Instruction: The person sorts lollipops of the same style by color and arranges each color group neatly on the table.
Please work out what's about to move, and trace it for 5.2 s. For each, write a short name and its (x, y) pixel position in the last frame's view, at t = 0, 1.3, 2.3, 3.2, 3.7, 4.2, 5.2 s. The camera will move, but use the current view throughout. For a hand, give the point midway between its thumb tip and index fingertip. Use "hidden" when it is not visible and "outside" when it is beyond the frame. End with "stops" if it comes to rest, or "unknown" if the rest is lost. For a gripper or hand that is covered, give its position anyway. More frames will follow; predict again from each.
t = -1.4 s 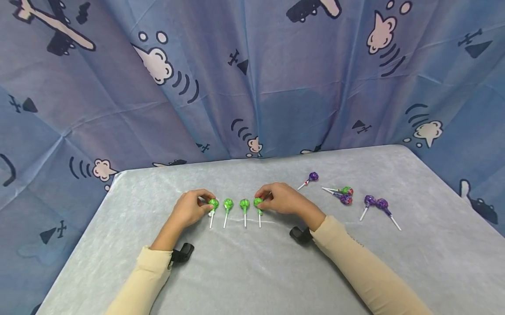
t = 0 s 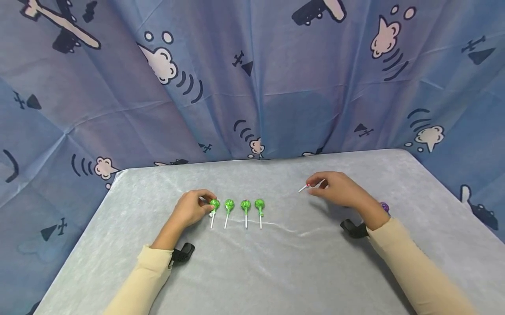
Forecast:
green lollipop with red patch: hidden (344, 193) (343, 187) (340, 183) (337, 183) (336, 182) (341, 176)
right hand: (315, 188) (353, 193) (353, 185) (350, 178) (346, 177) (344, 177) (349, 170)

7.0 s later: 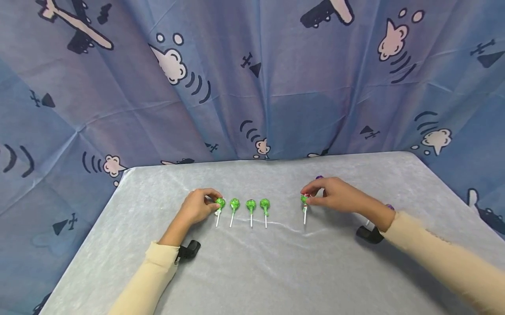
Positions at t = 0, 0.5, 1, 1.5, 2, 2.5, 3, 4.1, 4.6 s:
green lollipop with red patch: (305, 204) (291, 209) (282, 209) stops
right hand: (312, 198) (297, 202) (289, 204) (288, 204) (295, 192) (313, 177) (326, 174) (321, 179) (319, 181)

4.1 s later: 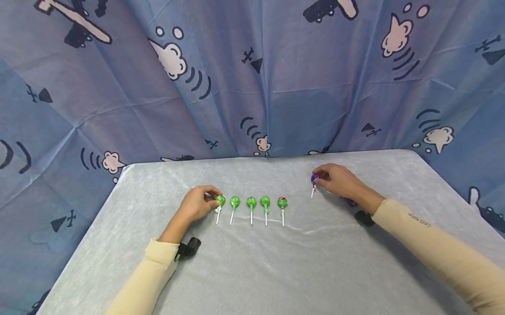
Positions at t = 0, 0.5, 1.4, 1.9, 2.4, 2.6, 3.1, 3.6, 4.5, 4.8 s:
purple lollipop with red-white neck: (315, 182) (313, 184) (294, 191) (272, 199) (250, 211) (242, 215) (226, 229) (220, 233) stops
left hand: (230, 198) (230, 198) (230, 198) (230, 199) (230, 199) (229, 199) (229, 199) (229, 199) (223, 204) (227, 218)
right hand: (322, 177) (320, 178) (301, 185) (279, 194) (256, 206) (249, 210) (234, 224) (229, 228) (298, 204) (341, 194)

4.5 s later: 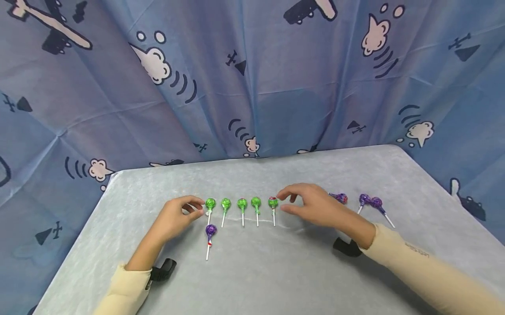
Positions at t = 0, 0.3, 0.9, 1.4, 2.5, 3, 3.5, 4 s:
left hand: (213, 207) (218, 221) (221, 226) stops
right hand: (287, 203) (328, 191) (374, 196) (381, 196) (382, 200) stops

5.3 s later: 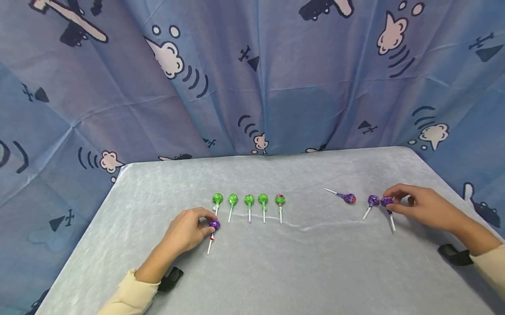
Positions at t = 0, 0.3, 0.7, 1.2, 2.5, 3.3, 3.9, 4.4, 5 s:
purple lollipop: (388, 207) (378, 206) (362, 206) (339, 201) (275, 208) (245, 219) (232, 223) (230, 229) (230, 230)
right hand: (391, 202) (382, 201) (366, 201) (343, 197) (282, 204) (253, 214) (242, 219) (239, 223) (239, 224)

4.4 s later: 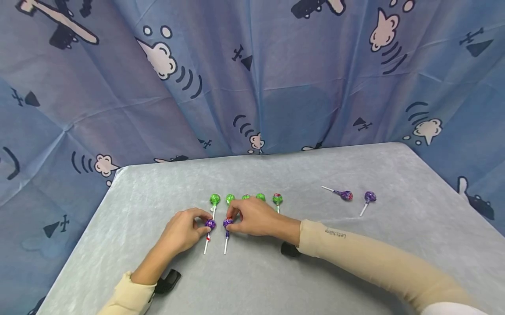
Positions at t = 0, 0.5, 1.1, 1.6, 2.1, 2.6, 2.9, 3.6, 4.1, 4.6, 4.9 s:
right hand: (236, 224) (237, 224) (262, 210) (304, 199) (341, 195) (367, 188) (373, 191) (376, 195) (374, 196) stops

